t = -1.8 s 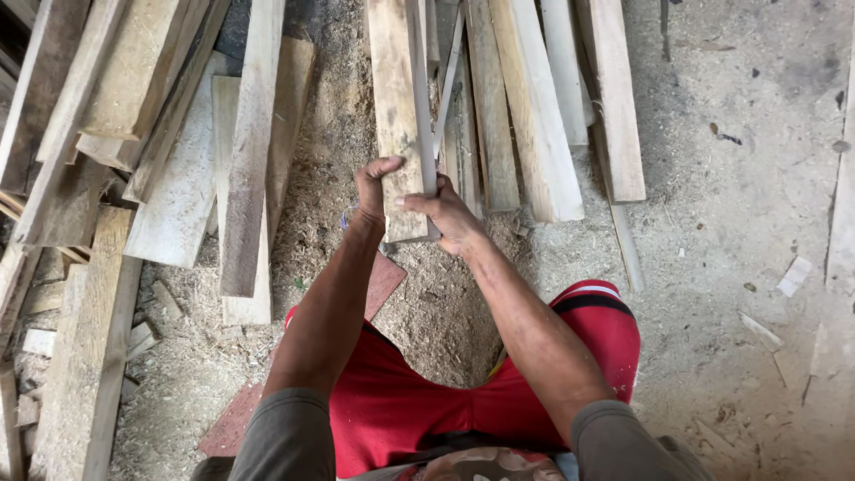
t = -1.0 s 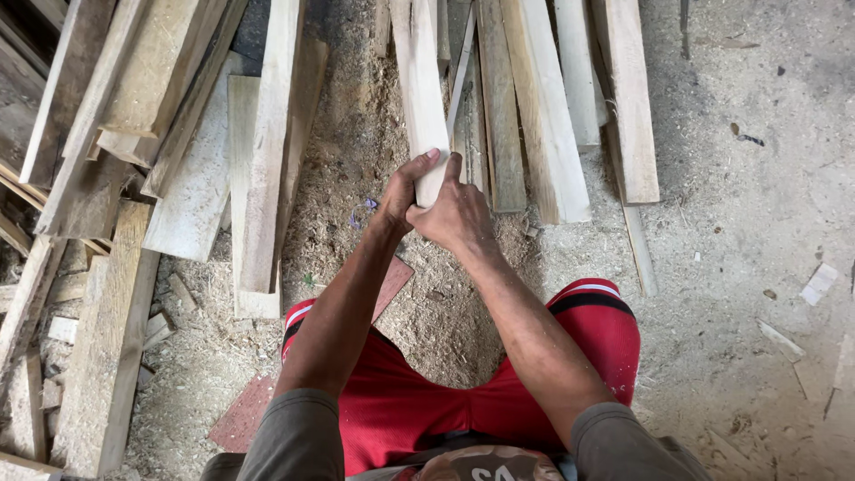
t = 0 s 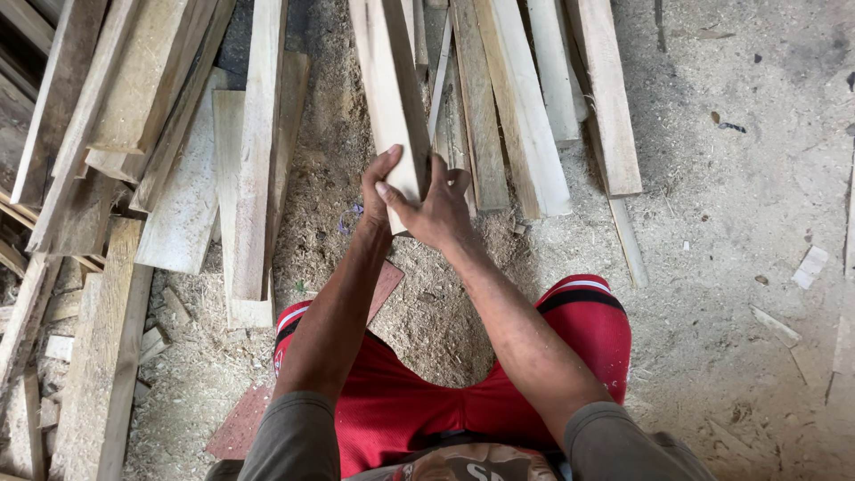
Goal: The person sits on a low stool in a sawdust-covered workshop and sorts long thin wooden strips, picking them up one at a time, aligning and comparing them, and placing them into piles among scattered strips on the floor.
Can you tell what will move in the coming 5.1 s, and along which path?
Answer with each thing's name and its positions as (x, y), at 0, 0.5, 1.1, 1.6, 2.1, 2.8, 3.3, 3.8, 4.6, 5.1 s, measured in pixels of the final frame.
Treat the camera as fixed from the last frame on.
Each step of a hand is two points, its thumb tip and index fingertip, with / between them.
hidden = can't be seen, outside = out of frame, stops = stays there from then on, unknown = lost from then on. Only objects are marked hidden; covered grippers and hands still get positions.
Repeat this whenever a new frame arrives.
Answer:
long pale wooden beam: (393, 100) (394, 130) (402, 176) (378, 144) (388, 122) (402, 113) (465, 130) (552, 192) (386, 122) (174, 332)
left hand: (395, 152)/(412, 156) (378, 161)/(405, 162) (380, 207)/(376, 176) (386, 177)/(408, 187) (409, 162)/(419, 159) (390, 183)/(421, 184) (436, 113)/(439, 144) (618, 218)/(606, 247) (248, 51)/(315, 142) outside/(284, 26)
right hand: (391, 191)/(438, 158) (409, 169)/(418, 171) (414, 223)/(418, 191) (379, 240)/(416, 180) (420, 186)/(433, 149) (386, 160)/(394, 162) (490, 300)/(514, 291) outside/(803, 169) (304, 186)/(411, 179) unknown

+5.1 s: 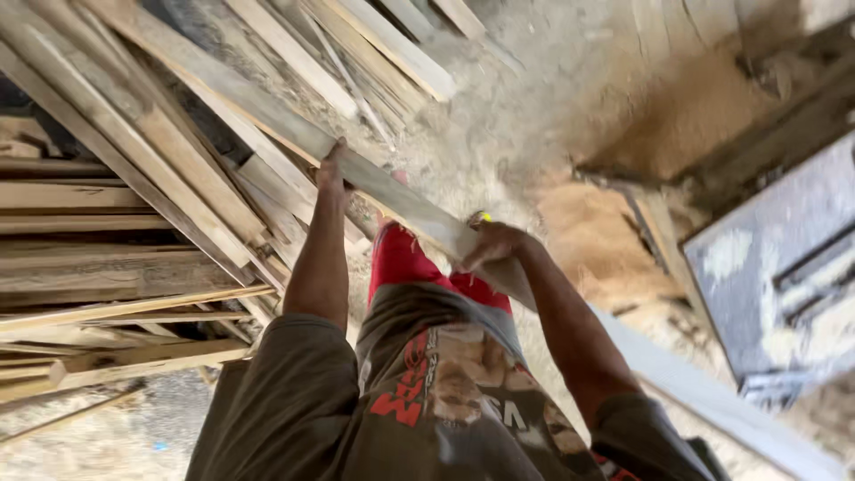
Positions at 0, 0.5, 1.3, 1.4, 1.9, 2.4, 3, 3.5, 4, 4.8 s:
long pale wooden beam: (434, 224) (486, 323) (652, 444) (668, 449) outside outside outside outside outside outside
left hand: (342, 127)/(350, 135) (431, 258)/(436, 256) (635, 387)/(632, 375) (650, 402)/(646, 391) (721, 459)/(714, 445) outside/(782, 479) outside/(851, 476) outside outside outside
right hand: (460, 269)/(457, 249) (502, 371)/(509, 353) outside/(667, 471) outside/(688, 478) outside outside outside outside outside outside

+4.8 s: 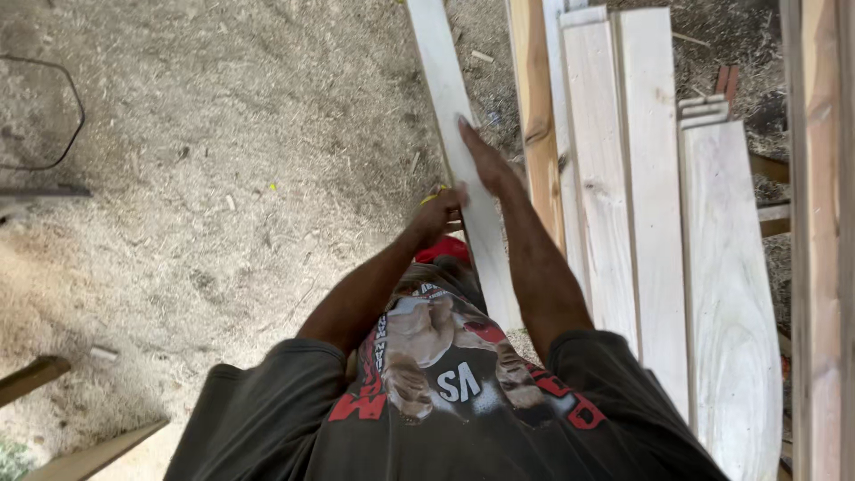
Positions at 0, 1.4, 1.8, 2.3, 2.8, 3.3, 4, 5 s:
long pale wooden beam: (457, 134) (463, 142) (459, 170) (458, 150) (453, 122) (449, 117) (445, 121) (441, 120)
left hand: (459, 192)/(468, 194) (480, 182)/(484, 185) (474, 214)/(479, 214) (474, 186)/(480, 189) (473, 166)/(478, 173) (472, 168)/(467, 170) (465, 175)/(466, 175) (457, 175)/(455, 175)
right hand: (467, 125)/(463, 121) (500, 228)/(473, 235) (500, 271)/(478, 285) (495, 239)/(469, 254) (492, 219)/(468, 237) (496, 220)/(473, 227) (487, 225)/(471, 251) (476, 224)/(470, 249)

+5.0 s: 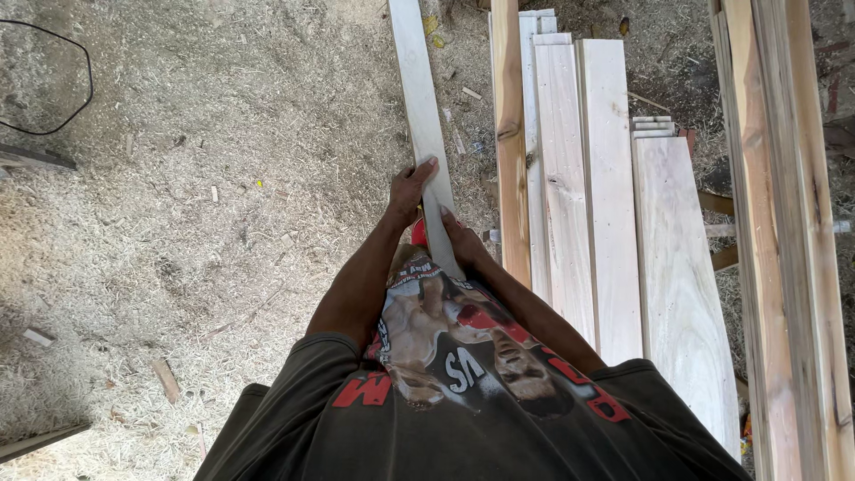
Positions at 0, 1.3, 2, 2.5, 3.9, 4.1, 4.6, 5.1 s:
long pale wooden beam: (423, 114) (410, 116) (407, 102) (405, 92) (400, 73) (400, 70) (397, 62) (397, 55)
left hand: (432, 161)/(432, 168) (427, 195)/(425, 202) (426, 191)/(425, 200) (424, 184)/(421, 195) (420, 167)/(418, 179) (420, 164)/(417, 177) (416, 156)/(413, 169) (415, 148)/(413, 160)
right hand: (446, 212)/(440, 243) (431, 207)/(417, 233) (430, 206)/(417, 235) (428, 199)/(418, 228) (423, 183)/(415, 213) (422, 180)/(413, 210) (420, 173)/(409, 205) (420, 166)/(408, 196)

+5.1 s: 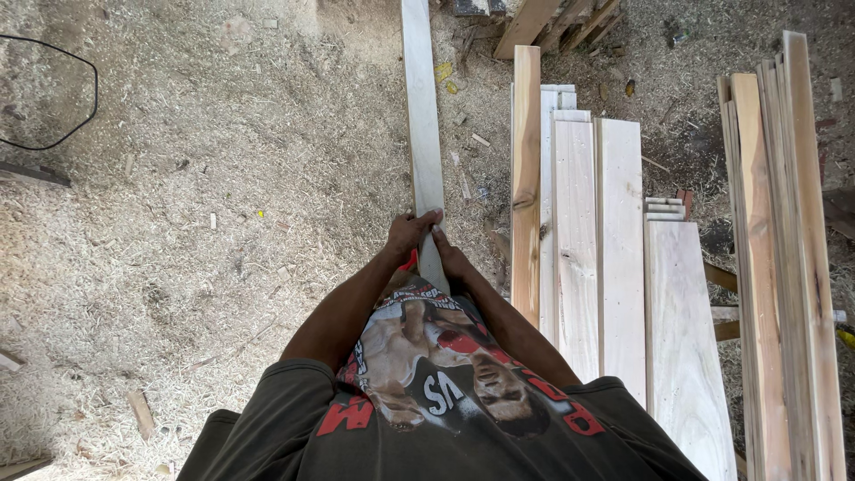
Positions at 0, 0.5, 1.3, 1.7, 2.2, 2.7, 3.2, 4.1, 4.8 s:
long pale wooden beam: (423, 120) (424, 112) (423, 98) (423, 91) (420, 78) (418, 68) (417, 60) (412, 40) (416, 16)
left hand: (436, 213)/(430, 220) (437, 204)/(428, 215) (436, 189)/(428, 202) (435, 182)/(427, 196) (433, 171)/(426, 186) (430, 160)/(421, 178) (427, 150)/(423, 169) (422, 131)/(413, 150) (426, 126)/(427, 148)
right hand: (438, 228)/(422, 253) (438, 220)/(423, 248) (437, 205)/(423, 234) (437, 197)/(423, 226) (435, 188)/(419, 217) (433, 176)/(418, 208) (430, 165)/(416, 200) (424, 146)/(410, 180) (430, 131)/(411, 156)

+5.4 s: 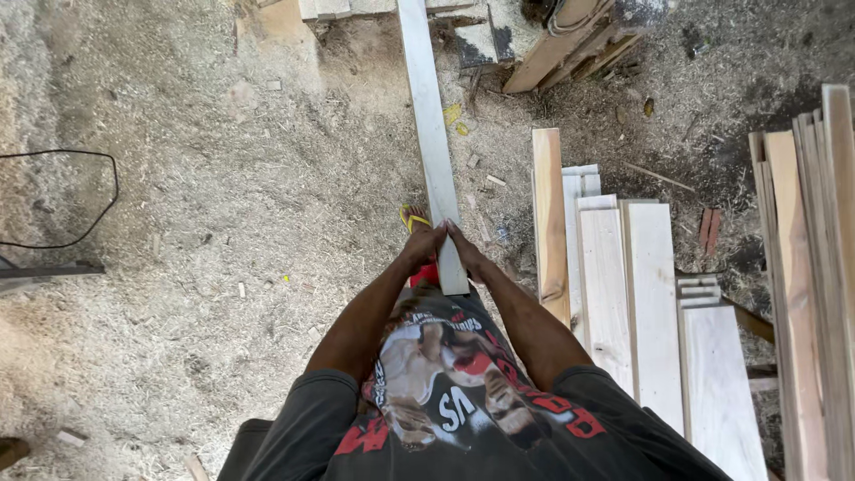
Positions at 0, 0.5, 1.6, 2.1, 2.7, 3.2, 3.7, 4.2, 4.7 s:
long pale wooden beam: (430, 127) (429, 100) (422, 77) (418, 62) (416, 37) (415, 25) (413, 11) (414, 2) outside
left hand: (445, 220)/(440, 243) (445, 210)/(438, 229) (436, 181)/(436, 203) (432, 170)/(432, 194) (431, 152)/(432, 176) (430, 141)/(431, 164) (428, 126)/(429, 150) (428, 115)/(429, 143) (426, 97)/(426, 125)
right hand: (449, 223)/(432, 240) (452, 210)/(434, 231) (442, 179)/(424, 208) (439, 166)/(421, 198) (437, 146)/(420, 181) (436, 133)/(419, 169) (434, 119)/(416, 156) (434, 107)/(418, 144) (431, 89)/(415, 125)

